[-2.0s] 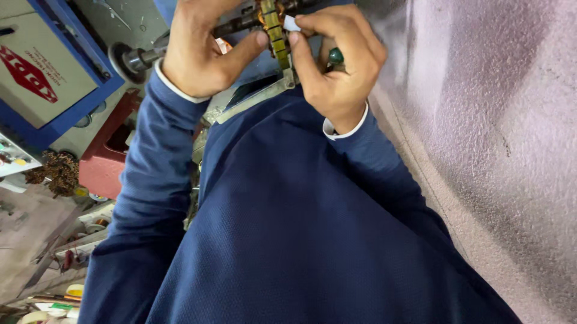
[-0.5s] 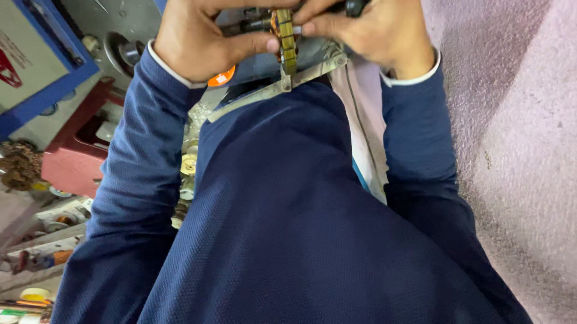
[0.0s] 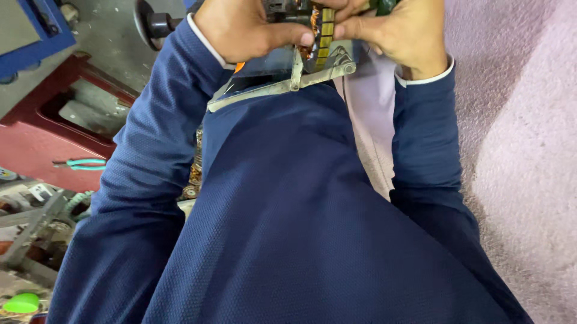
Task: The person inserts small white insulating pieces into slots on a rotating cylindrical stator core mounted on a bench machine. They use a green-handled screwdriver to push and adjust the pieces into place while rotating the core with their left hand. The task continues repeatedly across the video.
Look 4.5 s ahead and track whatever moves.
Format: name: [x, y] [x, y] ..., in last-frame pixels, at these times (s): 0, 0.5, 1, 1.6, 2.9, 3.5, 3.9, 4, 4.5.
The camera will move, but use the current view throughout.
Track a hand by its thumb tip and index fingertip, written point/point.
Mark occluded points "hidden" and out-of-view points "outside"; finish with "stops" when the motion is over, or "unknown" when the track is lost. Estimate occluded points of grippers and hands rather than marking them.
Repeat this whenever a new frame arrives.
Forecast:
stator core with copper windings: [322, 34] [312, 29] [309, 29] [313, 30] [310, 40] [312, 32] [313, 29] [311, 32] [316, 39]
green-handled screwdriver: [384, 7] [374, 9] outside [370, 13] [399, 24] [385, 28] [392, 33] [390, 27] [375, 32]
left hand: [300, 42]/[282, 18] [304, 43]/outside [300, 48]/outside [303, 49]/outside [296, 38]/[320, 11] [303, 26]/[316, 4] [302, 22]/outside [302, 22]/outside [302, 53]/outside
right hand: [341, 24]/[343, 5] [335, 25]/[343, 16] [332, 26]/[341, 15] [329, 28]/[339, 13] [415, 22]/[433, 3] [361, 27]/[428, 0] [359, 23]/[440, 13] [355, 20]/[434, 6] [359, 33]/[420, 6]

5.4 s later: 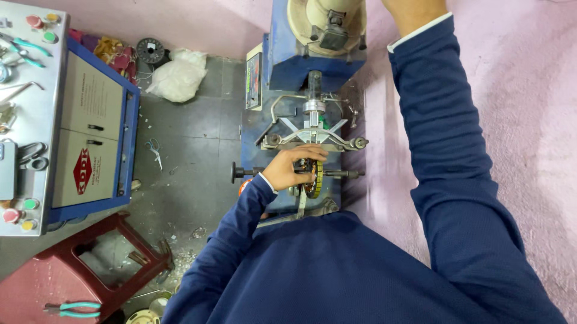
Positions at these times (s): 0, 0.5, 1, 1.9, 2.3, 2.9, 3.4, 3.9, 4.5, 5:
stator core with copper windings: [314, 176] [313, 178] [315, 176] [323, 159] [318, 157] [317, 154] [317, 152] [326, 159] [334, 164] [336, 162]
green-handled screwdriver: hidden hidden [413, 22] [334, 162] [335, 160] [335, 162] [335, 165] [336, 171] [367, 197] [359, 177]
left hand: [311, 181]/[324, 160] [311, 181]/[324, 162] [311, 181]/[324, 161] [309, 178]/[322, 149] [308, 176]/[321, 149] [309, 176]/[320, 149] [307, 175]/[318, 149] [314, 165]/[320, 147] stops

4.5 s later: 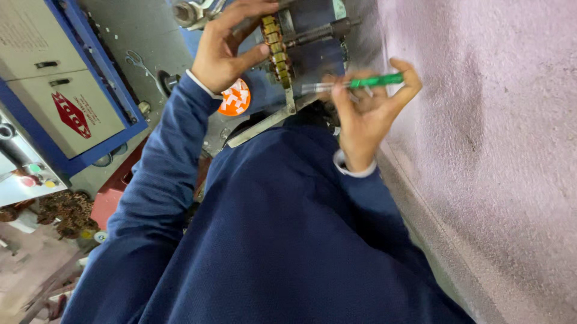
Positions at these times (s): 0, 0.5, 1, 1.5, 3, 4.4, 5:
stator core with copper windings: [276, 50] [280, 44] [280, 44] [280, 40] [258, 52] stops
green-handled screwdriver: [357, 83] [332, 56] [327, 60] [312, 33] [386, 60] [286, 107] [297, 104]
small white insulating piece: hidden hidden hidden hidden hidden [253, 99] [270, 95]
left hand: [265, 52]/[273, 10] [270, 51]/[269, 18] [272, 56]/[274, 25] [269, 53]/[273, 20] [220, 101]/[215, 98] [253, 101]/[251, 96] [265, 97]/[263, 92]
right hand: [332, 85]/[389, 55] [312, 55]/[370, 38] [308, 56]/[348, 59] [294, 37]/[321, 17] [379, 50]/[409, 32] [258, 103]/[255, 95] [274, 95]/[273, 86]

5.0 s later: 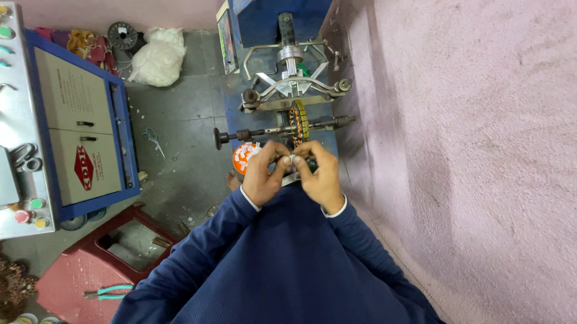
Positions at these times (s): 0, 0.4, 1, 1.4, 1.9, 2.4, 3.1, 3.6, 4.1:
stator core with copper windings: [298, 124] [298, 124] [301, 134] [304, 132] [304, 129] [303, 129] [293, 131] [282, 139] [279, 141]
green-handled screwdriver: [312, 166] [329, 170] [335, 155] [331, 154] [327, 151] [322, 143] [327, 125] [327, 130] [322, 128]
small white insulating piece: [292, 157] [303, 159] [314, 139] [307, 138] [305, 136] hidden hidden hidden hidden
left hand: [288, 159]/[287, 155] [297, 162]/[297, 154] [291, 144]/[298, 118] [291, 146]/[303, 124] [292, 146]/[302, 123] [294, 141]/[301, 124] [288, 149]/[299, 121] [286, 150]/[296, 122] [285, 157]/[294, 127]
right hand: [296, 157]/[297, 151] [304, 162]/[306, 153] [315, 142]/[319, 135] [308, 141]/[313, 135] [306, 140]/[311, 134] [305, 142]/[307, 135] [305, 141]/[306, 133] [303, 139]/[305, 131] [299, 142]/[304, 134]

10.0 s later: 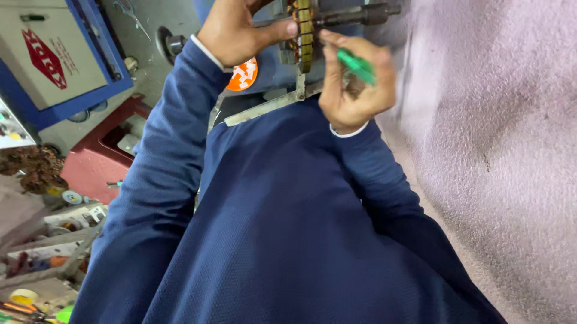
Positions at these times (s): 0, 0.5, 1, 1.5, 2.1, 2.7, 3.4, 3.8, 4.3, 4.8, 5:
stator core with copper windings: hidden [349, 9] [364, 4] outside outside [303, 21] [271, 80] stops
green-handled screwdriver: [350, 61] [358, 55] [364, 14] [371, 2] outside [341, 37] [346, 94] [339, 106] [317, 118] [297, 87] [270, 71]
right hand: [329, 49]/[386, 53] [340, 41]/[358, 40] [345, 14]/outside [343, 8]/outside [333, 4]/outside [323, 27]/[357, 32] [334, 81]/[345, 55] [320, 97]/[322, 72] [300, 115]/[287, 97] [280, 90]/[275, 71] [256, 76]/[253, 63]

